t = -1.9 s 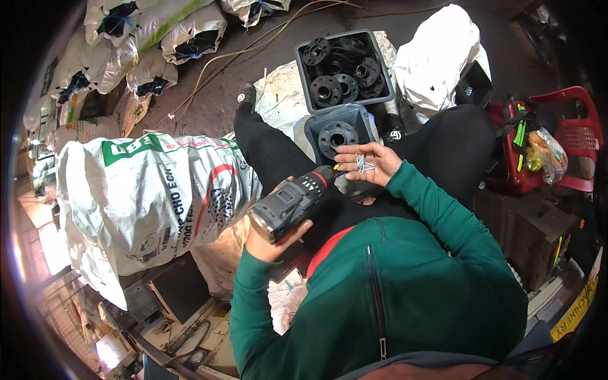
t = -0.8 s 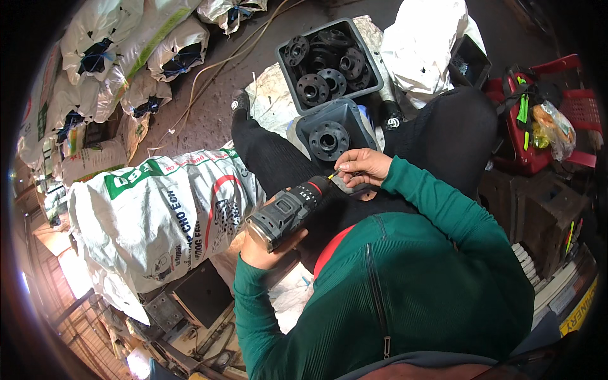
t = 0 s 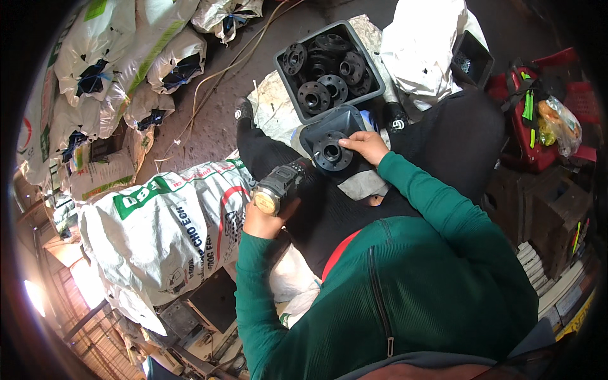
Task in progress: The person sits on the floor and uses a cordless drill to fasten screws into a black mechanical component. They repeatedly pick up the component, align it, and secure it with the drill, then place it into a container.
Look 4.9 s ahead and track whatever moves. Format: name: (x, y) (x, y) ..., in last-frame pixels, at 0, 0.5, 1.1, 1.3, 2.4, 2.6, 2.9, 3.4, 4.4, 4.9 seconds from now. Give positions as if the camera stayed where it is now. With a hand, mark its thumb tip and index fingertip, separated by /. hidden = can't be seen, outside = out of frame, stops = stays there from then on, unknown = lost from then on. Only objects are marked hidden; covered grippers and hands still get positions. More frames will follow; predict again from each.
grey cordless drill: (279, 186) (269, 175) (275, 167) (280, 166) (311, 198) (313, 196) (298, 198) (301, 213) (296, 213) (297, 195)
left hand: (292, 204)/(283, 188) (287, 193)/(280, 173) (286, 188)/(280, 168) (290, 186)/(284, 164) (324, 217)/(319, 191) (325, 215)/(320, 188) (314, 218)/(310, 198) (315, 232)/(306, 206) (309, 231)/(297, 200) (302, 213)/(295, 189)
right hand: (341, 143)/(345, 147) (336, 142)/(339, 148) (339, 147)/(346, 151) (340, 150)/(348, 153) (365, 132)/(341, 152) (363, 132)/(339, 153) (351, 156)/(337, 158) (350, 155)/(343, 156) (362, 153)/(353, 158) (347, 146)/(347, 149)

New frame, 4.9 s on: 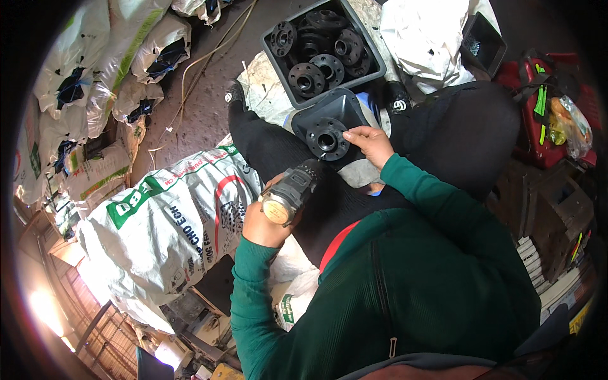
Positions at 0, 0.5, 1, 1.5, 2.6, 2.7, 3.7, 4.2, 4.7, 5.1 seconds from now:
grey cordless drill: (291, 192) (301, 197) (292, 196) (311, 200) (315, 204) (306, 202) (304, 190) (298, 178) (299, 191) (299, 192)
left hand: (297, 210)/(289, 185) (300, 207)/(296, 176) (308, 219)/(299, 194) (329, 230)/(318, 200) (323, 226)/(323, 197) (321, 223)/(320, 195) (314, 197)/(315, 166) (321, 197)/(316, 169) (318, 222)/(312, 200) (315, 220)/(310, 196)
right hand: (345, 133)/(344, 135) (341, 138)/(342, 142) (343, 131)/(344, 129) (361, 138)/(348, 130) (354, 143)/(343, 136) (357, 140)/(346, 133) (338, 135)/(339, 136) (337, 131)/(340, 130) (355, 134)/(338, 126) (350, 137)/(333, 134)

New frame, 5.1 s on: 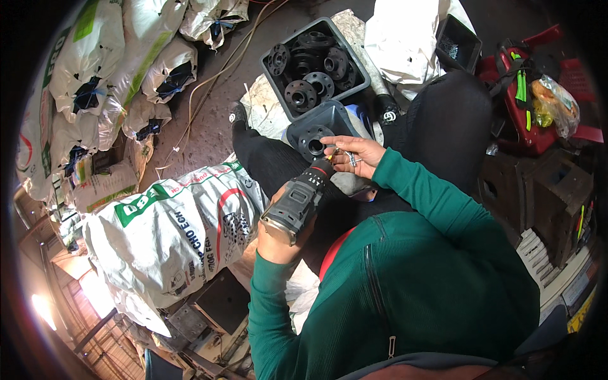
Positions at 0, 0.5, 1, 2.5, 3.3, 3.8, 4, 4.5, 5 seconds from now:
grey cordless drill: (296, 200) (301, 199) (280, 172) (324, 235) stops
black plastic horn body: (320, 123) (320, 123) (321, 125) (302, 130) hidden hidden hidden hidden hidden
black plastic horn body: hidden hidden hidden hidden hidden (128, 250) (131, 272) (260, 163) (324, 134)
black round flange with holes: hidden hidden hidden hidden hidden hidden hidden (343, 36) (335, 143)
left hand: (308, 217)/(302, 193) (305, 212)/(304, 185) (291, 184)/(286, 162) (310, 255)/(294, 219) (202, 270)/(196, 265) (138, 263)/(135, 259) (125, 281)/(129, 283) (210, 172)/(207, 167) (291, 121)/(284, 111)
right hand: (339, 142)/(325, 142) (336, 143)/(322, 144) (331, 141)/(333, 143) (325, 142)/(328, 147) (349, 42)/(345, 44) (295, 67)/(289, 58) (294, 58)/(293, 53) (354, 26)/(350, 29) (332, 127)/(342, 131)

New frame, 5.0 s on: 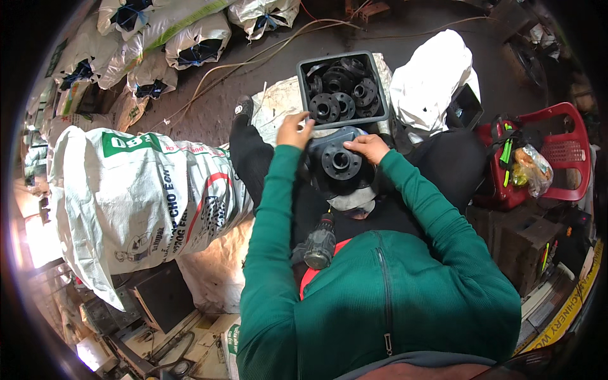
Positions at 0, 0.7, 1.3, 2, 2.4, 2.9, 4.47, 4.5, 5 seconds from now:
grey cordless drill: (318, 245) (319, 240) (297, 220) (292, 216) (289, 219) (284, 217) (277, 191) (278, 188) (273, 174)
black round flange with holes: (341, 160) (334, 162) (333, 160) (333, 160) (333, 160) (333, 160) (329, 168) (328, 168) (325, 163)
left hand: (312, 126)/(308, 115) (306, 253)/(312, 218) (312, 237)/(300, 197) (310, 237)/(300, 198) (307, 239)/(296, 199) (302, 238)/(292, 203) (295, 212)/(283, 183) (295, 209)/(283, 181) (294, 193)/(284, 170)
right hand: (347, 143)/(352, 151) (338, 147)/(350, 152) (349, 164)/(334, 155) (344, 166)/(329, 167) (345, 168)/(333, 164) (340, 173)/(327, 173) (351, 157)/(348, 163) (347, 157)/(346, 162) (337, 153)/(337, 159)

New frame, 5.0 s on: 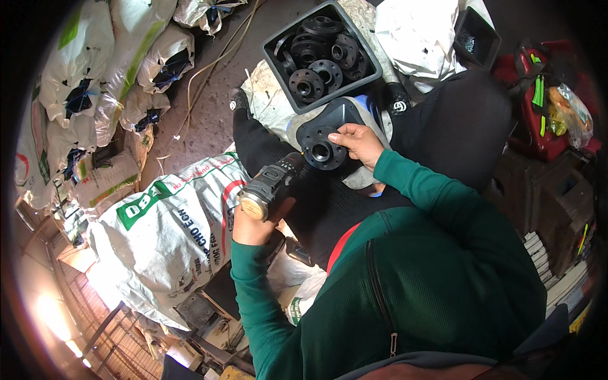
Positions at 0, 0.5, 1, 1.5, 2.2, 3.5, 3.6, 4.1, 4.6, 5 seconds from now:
grey cordless drill: (269, 186) (268, 182) (267, 182) (280, 178) (283, 186) (306, 233) (308, 235) (323, 238) (313, 239) (297, 227)
bunch of silver screws: hidden hidden hidden hidden hidden (353, 174) (353, 175) (355, 178) (360, 182) (374, 173)
left hand: (291, 204)/(275, 181) (290, 198)/(277, 182) (287, 199)/(274, 181) (291, 195)/(282, 171) (299, 205)/(294, 182) (316, 242)/(305, 216) (318, 245)/(308, 220) (324, 249)/(310, 216) (320, 247)/(309, 218) (309, 242)/(296, 213)
right hand: (331, 136)/(334, 141) (328, 138)/(334, 142) (327, 140)/(333, 145) (337, 143)/(346, 147) (340, 142)/(351, 145) (348, 163)/(335, 151) (347, 165)/(335, 153) (345, 166)/(335, 158) (341, 169)/(332, 164) (359, 149)/(350, 155)

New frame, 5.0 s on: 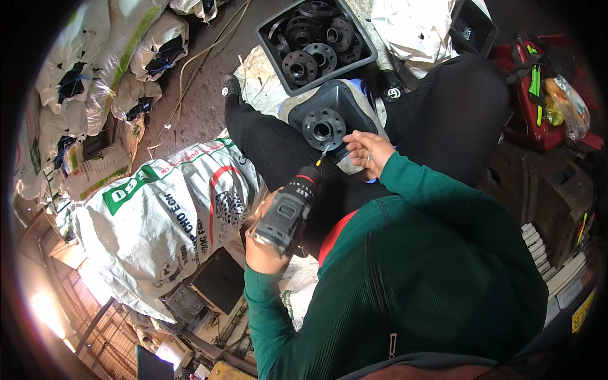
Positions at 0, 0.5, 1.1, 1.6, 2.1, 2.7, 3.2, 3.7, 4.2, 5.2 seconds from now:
grey cordless drill: (287, 209) (284, 180) (298, 177) (295, 179) (288, 202) (314, 197) (327, 203) (303, 182) (316, 171) (317, 197)
bunch of silver screws: (368, 157) hidden hidden hidden (371, 132) (363, 146) (361, 150) hidden hidden (371, 141)
left hand: (299, 225)/(287, 194) (292, 200)/(285, 173) (297, 191)/(295, 162) (308, 199)/(296, 179) (301, 216)/(293, 187) (323, 212)/(317, 182) (323, 220)/(318, 183) (306, 201)/(303, 166) (316, 188)/(314, 150) (324, 215)/(320, 187)
right hand: (353, 131)/(343, 138) (340, 125)/(341, 129) (337, 126)/(340, 133) (335, 123)/(341, 127) (364, 117)/(352, 109) (354, 129)/(339, 121) (350, 132)/(339, 127) (340, 146)/(342, 144) (334, 149)/(340, 155) (364, 128)/(351, 119)

